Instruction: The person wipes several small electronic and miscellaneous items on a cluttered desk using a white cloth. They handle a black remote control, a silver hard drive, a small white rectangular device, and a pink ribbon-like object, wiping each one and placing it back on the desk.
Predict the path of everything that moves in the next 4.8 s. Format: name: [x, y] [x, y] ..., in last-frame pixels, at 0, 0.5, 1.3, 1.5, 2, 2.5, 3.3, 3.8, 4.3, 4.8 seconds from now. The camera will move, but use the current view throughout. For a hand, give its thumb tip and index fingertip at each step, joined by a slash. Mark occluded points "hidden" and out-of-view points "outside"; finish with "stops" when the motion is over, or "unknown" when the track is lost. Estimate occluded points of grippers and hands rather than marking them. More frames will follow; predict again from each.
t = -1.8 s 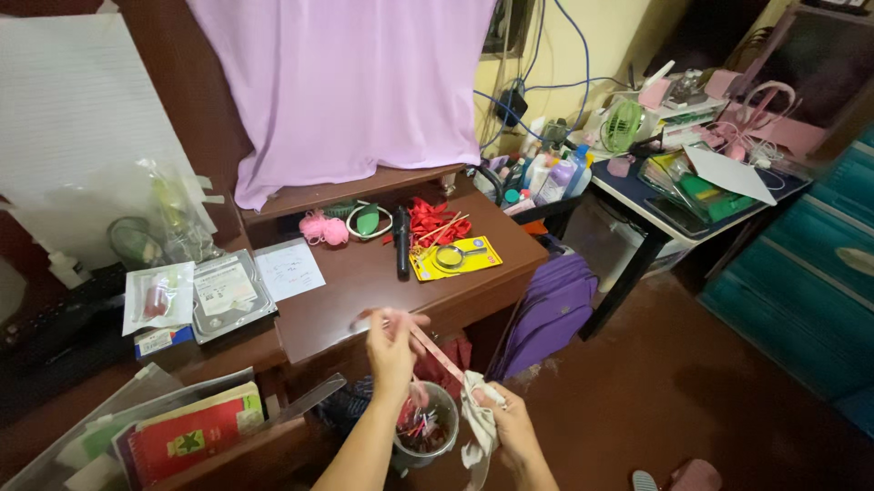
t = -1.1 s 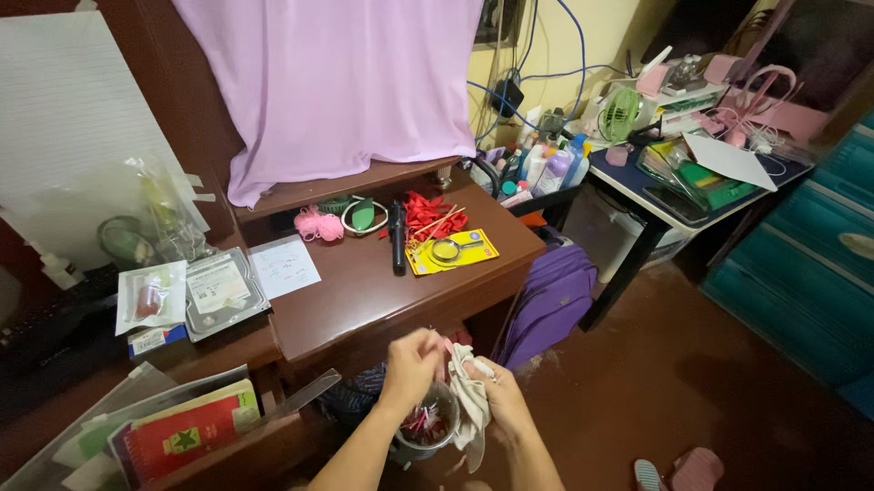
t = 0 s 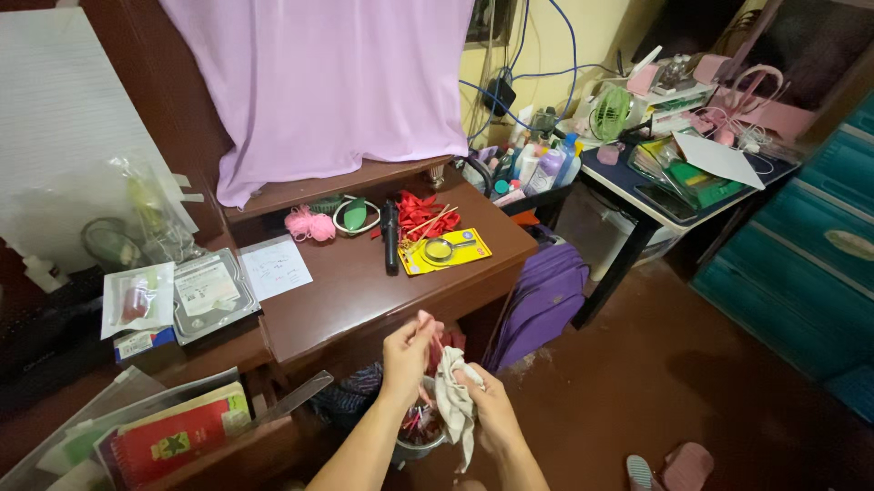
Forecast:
white cloth: [455, 397] [469, 378] [478, 368] [504, 372] [466, 424] [471, 405] [461, 380] [448, 393] [478, 442] [486, 407]
pink ribbon-like measuring tape: [430, 348] [439, 359] [437, 351] [430, 351] [431, 349] [413, 338] [435, 365] [427, 363] [394, 321] [448, 369]
left hand: [430, 323]/[437, 321] [445, 344]/[451, 350] [446, 343]/[449, 342] [434, 330]/[433, 315] [436, 327]/[439, 312] [414, 320]/[417, 309] [451, 360]/[459, 355] [434, 356]/[440, 356] [379, 289]/[385, 291] [466, 366]/[464, 365]
right hand: [459, 374]/[449, 373] [472, 371]/[469, 371] [504, 360]/[491, 356] [533, 366]/[528, 356] [449, 393]/[442, 386] [469, 390]/[476, 380] [490, 361]/[473, 350] [449, 370]/[445, 366] [474, 424]/[470, 421] [477, 385]/[475, 388]

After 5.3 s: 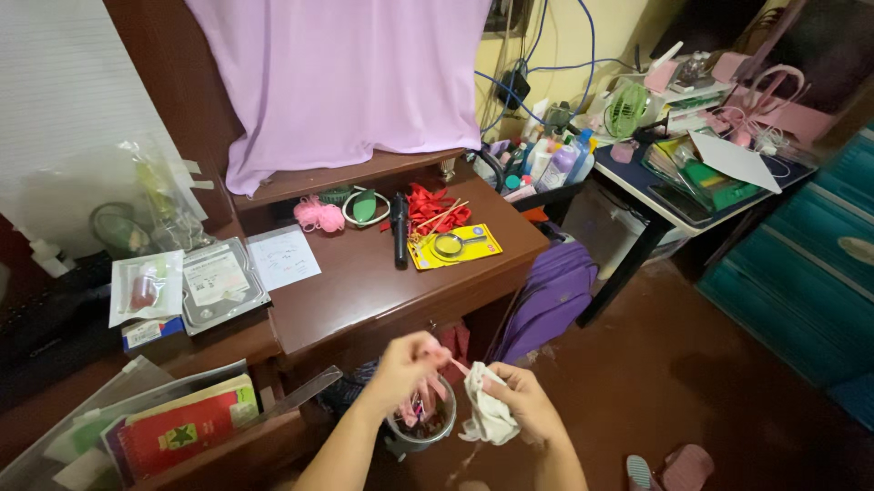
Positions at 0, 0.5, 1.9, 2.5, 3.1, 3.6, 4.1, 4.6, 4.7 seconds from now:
white cloth: [489, 406] [526, 404] [481, 392] [517, 401] [457, 389] [463, 394] [468, 371] [454, 367] [455, 369]
pink ribbon-like measuring tape: [427, 371] [418, 362] [431, 409] [405, 378] [420, 403] [393, 406] [376, 401] [369, 396] [368, 396]
left hand: [448, 354]/[442, 360] [413, 346]/[409, 350] [456, 383]/[465, 364] [401, 351]/[408, 350] [429, 375]/[433, 377] [418, 383]/[412, 391] [391, 373]/[393, 381] [376, 364]/[385, 370] [375, 365]/[385, 367]
right hand: [483, 380]/[477, 385] [516, 383]/[512, 386] [467, 372]/[469, 378] [505, 379]/[499, 380] [443, 371]/[443, 375] [447, 381]/[445, 380] [463, 345]/[459, 348] [464, 339]/[453, 337] [462, 338]/[451, 336]

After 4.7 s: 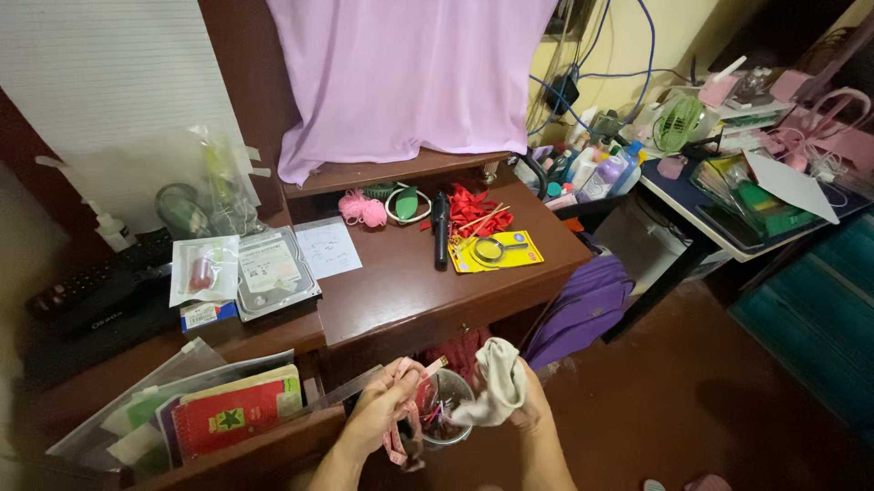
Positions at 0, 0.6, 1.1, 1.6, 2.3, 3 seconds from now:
white cloth: [494, 383] [420, 304] [377, 282] stops
pink ribbon-like measuring tape: [406, 404] [395, 408] [394, 410] [402, 416] [412, 421] [474, 397]
left hand: [414, 373]/[424, 375] [396, 372]/[402, 373] [394, 372]/[401, 372] [408, 378]/[416, 382] [424, 384]/[424, 396] [419, 367]/[420, 376]
right hand: [499, 351]/[488, 348] [438, 295]/[444, 286] [420, 348]/[409, 328] [422, 378]/[420, 368] [427, 386]/[420, 377] [533, 405]/[515, 401]

